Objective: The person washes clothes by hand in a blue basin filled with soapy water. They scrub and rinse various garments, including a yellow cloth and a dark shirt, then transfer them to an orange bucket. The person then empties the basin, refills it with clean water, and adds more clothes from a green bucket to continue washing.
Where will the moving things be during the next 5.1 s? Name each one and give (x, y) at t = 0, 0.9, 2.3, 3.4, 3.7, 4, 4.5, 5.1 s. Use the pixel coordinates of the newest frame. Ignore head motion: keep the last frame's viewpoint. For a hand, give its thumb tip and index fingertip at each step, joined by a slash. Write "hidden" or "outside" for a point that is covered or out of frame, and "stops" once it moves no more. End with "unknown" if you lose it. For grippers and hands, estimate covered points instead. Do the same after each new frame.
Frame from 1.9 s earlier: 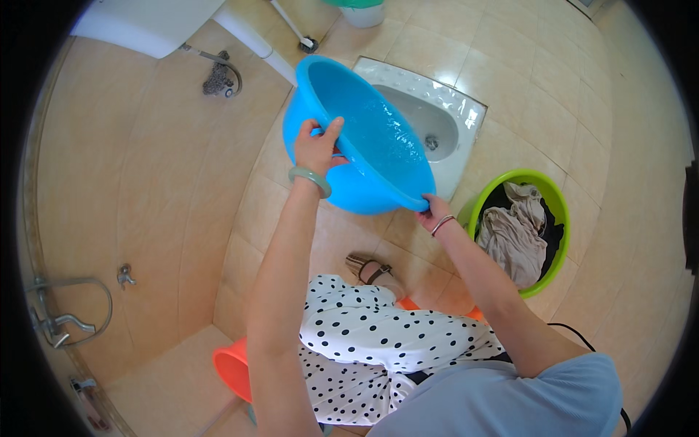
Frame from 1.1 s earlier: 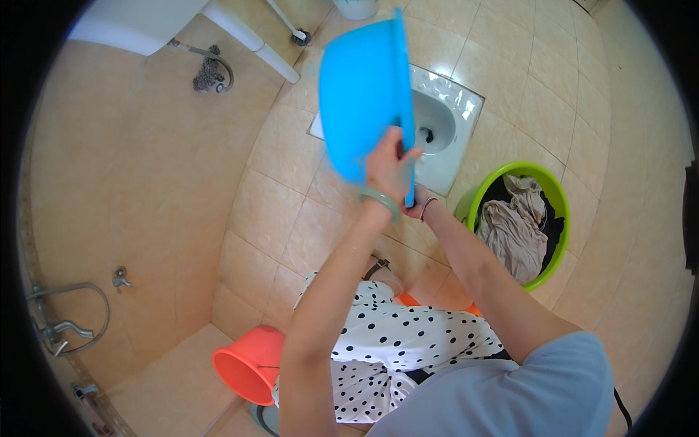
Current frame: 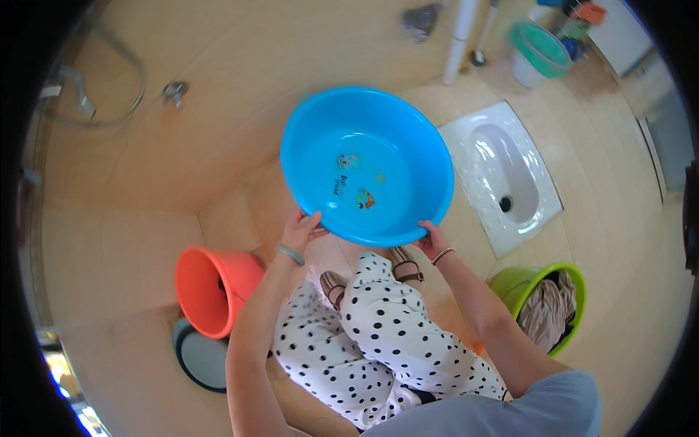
blue plastic basin: (367, 166) (314, 195) (313, 194) (307, 198) stops
green plastic bucket: (541, 309) (541, 309) (541, 309) (545, 308) (545, 307) (547, 305) (498, 239) (459, 202)
light gray garment: (546, 311) (546, 311) (546, 311) (546, 311) (546, 311) (546, 311) (546, 311) (468, 208)
left hand: (319, 213)/(318, 210) (289, 260)/(285, 257) (281, 242)/(273, 255) (461, 182)/(461, 176) (443, 181)/(446, 175) (435, 184)/(438, 179) (425, 189)/(428, 183) (450, 202)/(438, 189)
right hand: (420, 222)/(418, 220) (372, 222)/(391, 230) (363, 140)/(376, 132) (530, 281)/(538, 281) (526, 277)/(532, 277) (526, 275)/(531, 274) (449, 210)/(455, 211) (476, 172)/(478, 153)

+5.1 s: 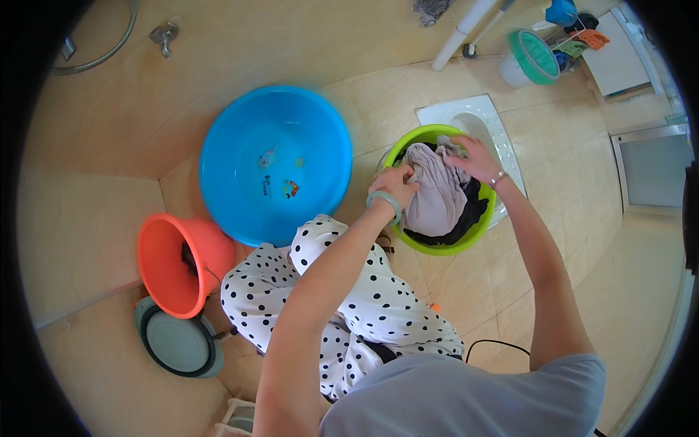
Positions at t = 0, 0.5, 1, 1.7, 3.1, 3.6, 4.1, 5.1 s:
light gray garment: (435, 191) (439, 97) (227, 123) (198, 172) (227, 173) (255, 156) (282, 185) (282, 185)
black garment: (464, 215) (464, 215) (464, 215) (464, 215) (464, 215) (464, 215) (464, 215) (443, 187)
left hand: (421, 185)/(411, 171) (422, 35)/(440, 33) (153, 74)/(162, 63) (260, 188)/(222, 169) (179, 172)/(180, 152) (214, 172)/(215, 164) (212, 165)/(221, 156) (440, 166)/(422, 147)
right hand: (448, 160)/(452, 143) (445, 173)/(458, 135) (349, 12)/(316, 10) (208, 64)/(192, 72) (236, 183)/(229, 157) (261, 123)/(258, 106) (284, 111)/(288, 104) (469, 165)/(462, 136)

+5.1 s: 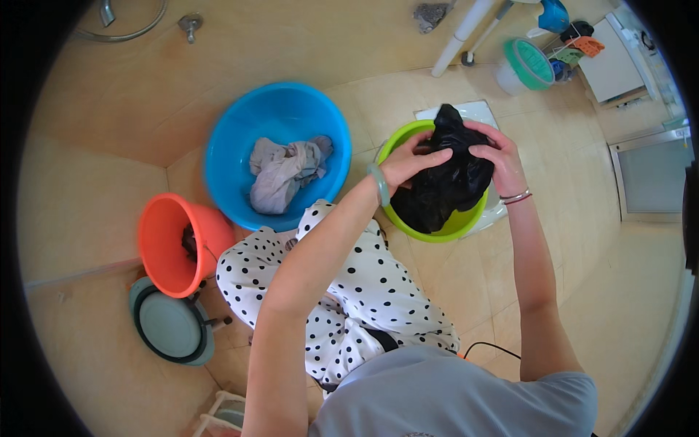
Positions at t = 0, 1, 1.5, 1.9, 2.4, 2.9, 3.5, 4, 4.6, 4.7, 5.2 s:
black garment: (453, 158) (240, 150) (240, 168) stops
black garment: hidden (419, 188) (421, 177) (416, 126) (291, 112) (289, 136) (289, 136) (289, 136) hidden hidden hidden
large black garment: hidden hidden hidden (417, 192) (417, 192) (417, 192) (421, 181) (403, 109) (263, 108) (268, 114) (289, 145)
left hand: (446, 153)/(428, 138) (219, 152)/(215, 154) (356, 139)/(354, 133) (392, 149)/(388, 134) (276, 121)/(262, 108) (285, 132)/(283, 123) (373, 135)/(374, 129) (389, 145)/(391, 132) (224, 119)/(223, 105) (228, 117)/(228, 98) (286, 150)/(285, 132)
right hand: (473, 153)/(466, 127) (378, 119)/(377, 117) (419, 182)/(421, 169) (453, 107)/(444, 103) (338, 95)/(335, 95) (408, 137)/(412, 137) (448, 167)/(447, 158) (496, 105)/(491, 67) (333, 96)/(331, 80) (327, 110)/(324, 97) (431, 163)/(435, 158)

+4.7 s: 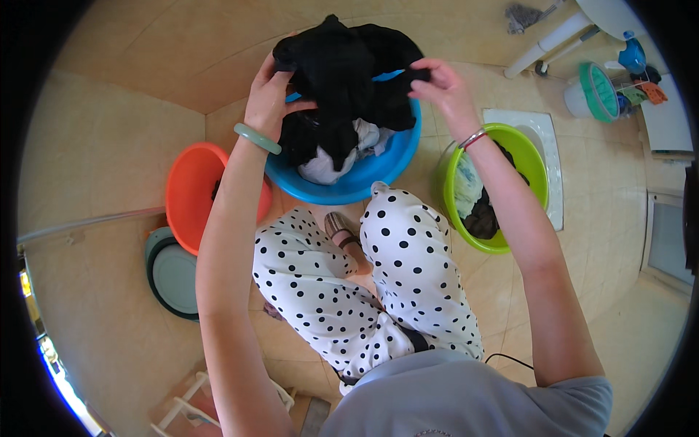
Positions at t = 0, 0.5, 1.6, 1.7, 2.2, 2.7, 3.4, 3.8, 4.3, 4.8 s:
large black garment: (347, 74) (358, 115) (358, 115) (358, 115) (358, 115) (358, 115) (358, 115) (358, 115) hidden hidden
white and blue patterned cloth: (466, 186) (466, 186) (477, 179) (494, 177) (457, 106) (359, 128) (372, 142) stops
dark garment with a pale stripe: hidden hidden hidden hidden (483, 166) (483, 166) (485, 163) (532, 143) (441, 92) (379, 94)
left hand: (297, 69)/(298, 47) (355, 120)/(354, 100) (427, 138)/(428, 130) (432, 145)/(430, 129) (404, 102)/(407, 88) (336, 124)/(336, 117) (425, 138)/(421, 138) (464, 170)/(457, 126) (376, 96)/(377, 69) (356, 85)/(341, 74)
right hand: (414, 86)/(412, 71) (495, 165)/(499, 161) (495, 167)/(496, 167) (525, 157)/(520, 154) (557, 54)/(547, 40) (448, 83)/(443, 82) (481, 161)/(485, 155) (581, 142)/(576, 135) (513, 70)/(511, 70) (466, 110)/(463, 114)

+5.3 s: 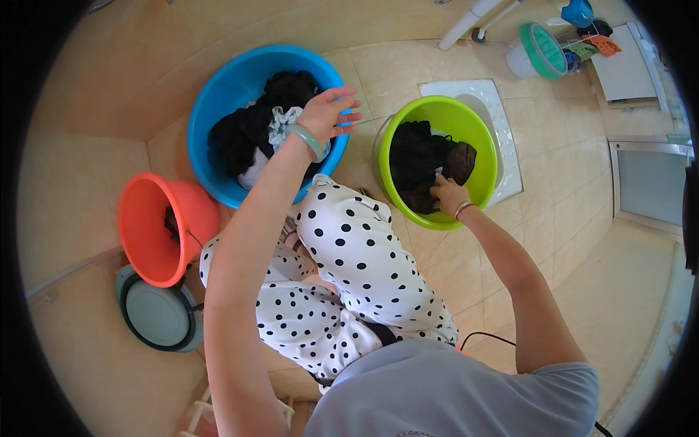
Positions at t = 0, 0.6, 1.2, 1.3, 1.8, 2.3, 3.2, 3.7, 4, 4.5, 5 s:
dark brown garment: (448, 177) (490, 144) (416, 151) (414, 150) (248, 38) (286, 103) stops
black garment: (414, 153) (414, 153) (414, 153) (414, 153) (414, 153) (414, 153) (457, 116) (236, 106) (232, 156) (235, 147) (235, 147)
small black garment with straps: hidden hidden hidden hidden hidden hidden hidden (405, 162) (405, 162) (416, 156) (435, 101)
left hand: (351, 97)/(353, 92) (430, 182)/(428, 122) (409, 89)/(415, 107) (399, 86)/(405, 103) (246, 54)/(289, 37) (240, 118)/(250, 126) (394, 91)/(408, 104) (218, 95)/(231, 82) (216, 142)/(208, 133) (336, 118)/(335, 113) (380, 79)/(393, 95)
right hand: (436, 206)/(433, 194) (557, 117)/(540, 92) (453, 149)/(454, 135) (458, 142)/(462, 129) outside (413, 106)/(415, 103) (502, 94)/(495, 72) (306, 127)/(283, 86) (379, 103)/(373, 99) (435, 159)/(436, 147) (473, 80)/(452, 68)

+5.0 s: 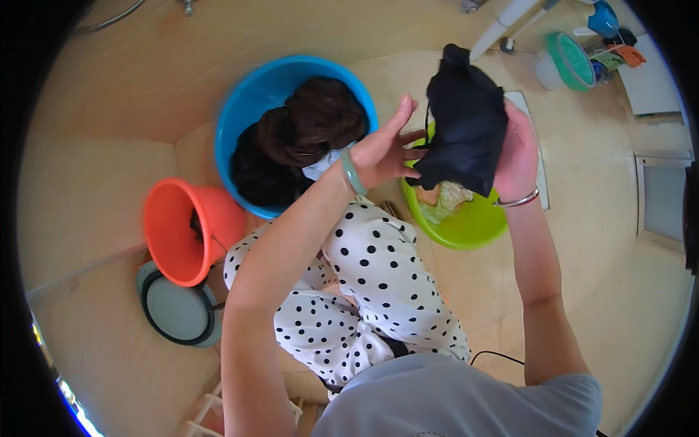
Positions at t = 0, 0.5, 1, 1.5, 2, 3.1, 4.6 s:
small black garment with straps: (463, 126) (320, 103) (327, 96) (327, 96) hidden hidden hidden
small pale pink cloth: hidden (448, 193) (457, 186) (479, 162) (407, 133) (324, 151) (306, 165)
pale green and blue patterned cloth: (453, 155) (453, 155) (453, 155) (453, 155) (453, 155) (453, 165) (236, 119)
left hand: (408, 99)/(422, 112) (295, 86)/(305, 82) (308, 98)/(314, 99) (397, 119)/(401, 116) (394, 101)/(417, 105) (308, 141)/(300, 127) (202, 88)/(214, 83)
right hand: (503, 103)/(482, 89) (408, 124)/(402, 115) (469, 186)/(470, 174) (498, 157)/(495, 152) (431, 136)/(426, 116) (437, 195)/(443, 180) (308, 117)/(296, 99)

